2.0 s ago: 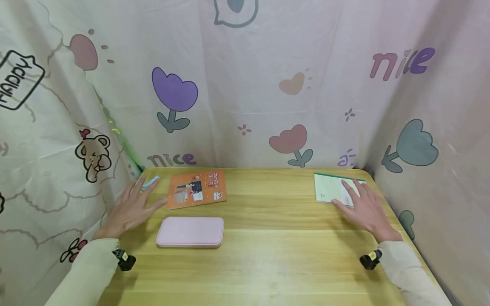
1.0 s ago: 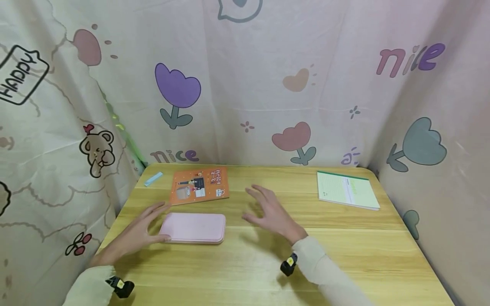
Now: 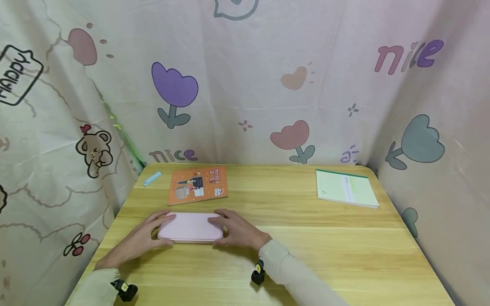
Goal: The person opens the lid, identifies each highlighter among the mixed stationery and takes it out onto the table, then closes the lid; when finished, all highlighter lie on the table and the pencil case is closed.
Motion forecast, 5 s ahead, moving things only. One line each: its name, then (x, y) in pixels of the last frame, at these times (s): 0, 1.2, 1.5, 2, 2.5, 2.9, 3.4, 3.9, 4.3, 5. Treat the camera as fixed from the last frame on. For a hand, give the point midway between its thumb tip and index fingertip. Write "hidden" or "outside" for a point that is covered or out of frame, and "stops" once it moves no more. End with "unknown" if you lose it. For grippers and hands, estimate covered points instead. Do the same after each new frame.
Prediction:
pink pencil case: (191, 227) (233, 221) (234, 222) (234, 222) (234, 223) (233, 223) (233, 222) (234, 220) (234, 217) (234, 215)
left hand: (168, 230) (211, 225) (214, 228) (216, 228) (216, 226) (215, 216) (204, 205) (203, 221) (210, 222) (211, 224)
right hand: (204, 235) (247, 229) (245, 228) (245, 228) (245, 228) (253, 222) (256, 223) (253, 213) (250, 212) (238, 220)

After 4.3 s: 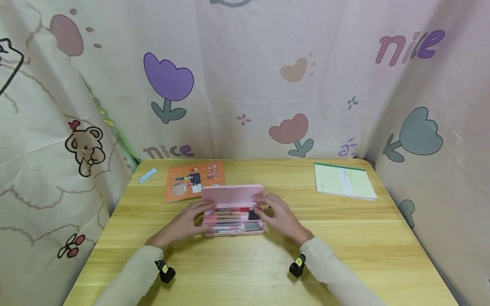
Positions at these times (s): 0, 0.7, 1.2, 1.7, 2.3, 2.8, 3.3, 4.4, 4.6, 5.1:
orange highlighter: (229, 212) (228, 213) (228, 212) (240, 202) (284, 188) stops
right hand: (249, 209) (238, 216) (235, 214) (251, 204) (293, 190) (291, 189) (291, 189) (235, 218) (233, 219) (230, 219)

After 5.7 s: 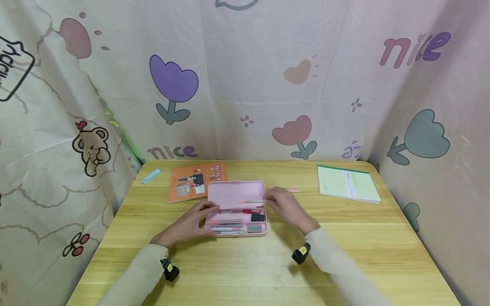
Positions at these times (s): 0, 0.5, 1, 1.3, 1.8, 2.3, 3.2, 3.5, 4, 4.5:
peach highlighter: (251, 201) (287, 194) (287, 198) stops
right hand: (260, 203) (296, 197) (296, 200) (294, 200) (295, 199) (288, 195) (238, 226) (237, 226) (233, 224) (240, 217)

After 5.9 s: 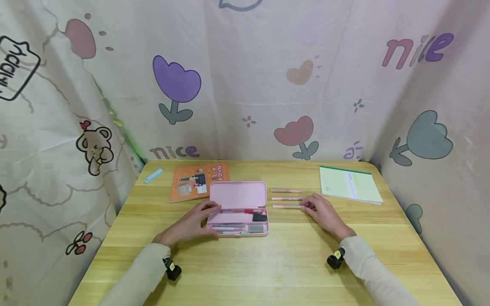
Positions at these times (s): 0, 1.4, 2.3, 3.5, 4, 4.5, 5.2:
purple highlighter: (230, 225) (230, 225) (230, 225) (230, 225) (232, 222) (271, 206) (292, 213)
right hand: (297, 209) (277, 210) (242, 231) (236, 230) (234, 223) (277, 208) (301, 216)

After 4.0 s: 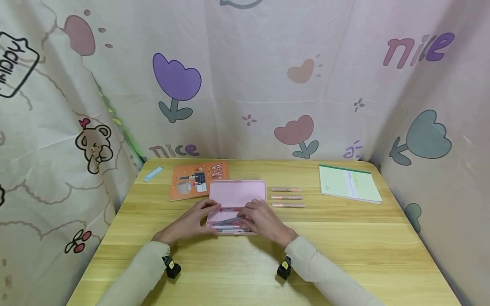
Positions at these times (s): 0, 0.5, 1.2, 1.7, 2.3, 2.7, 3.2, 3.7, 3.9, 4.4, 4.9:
purple highlighter: (232, 221) (272, 205) (292, 212) stops
right hand: (234, 222) (277, 207) (301, 215) (299, 217) (294, 211) (257, 215) (235, 231) (233, 232) (234, 231) stops

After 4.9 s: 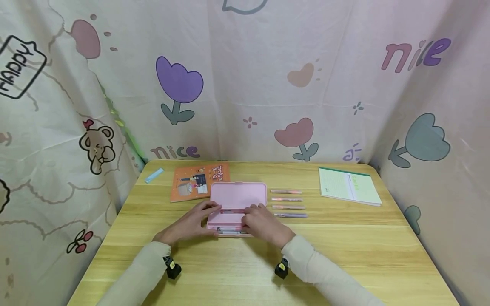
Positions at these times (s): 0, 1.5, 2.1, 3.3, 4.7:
white and pink pen: (231, 229) (291, 221) (295, 225) hidden (296, 225)
right hand: (237, 232) (301, 223) (304, 227) (261, 218) (234, 233)

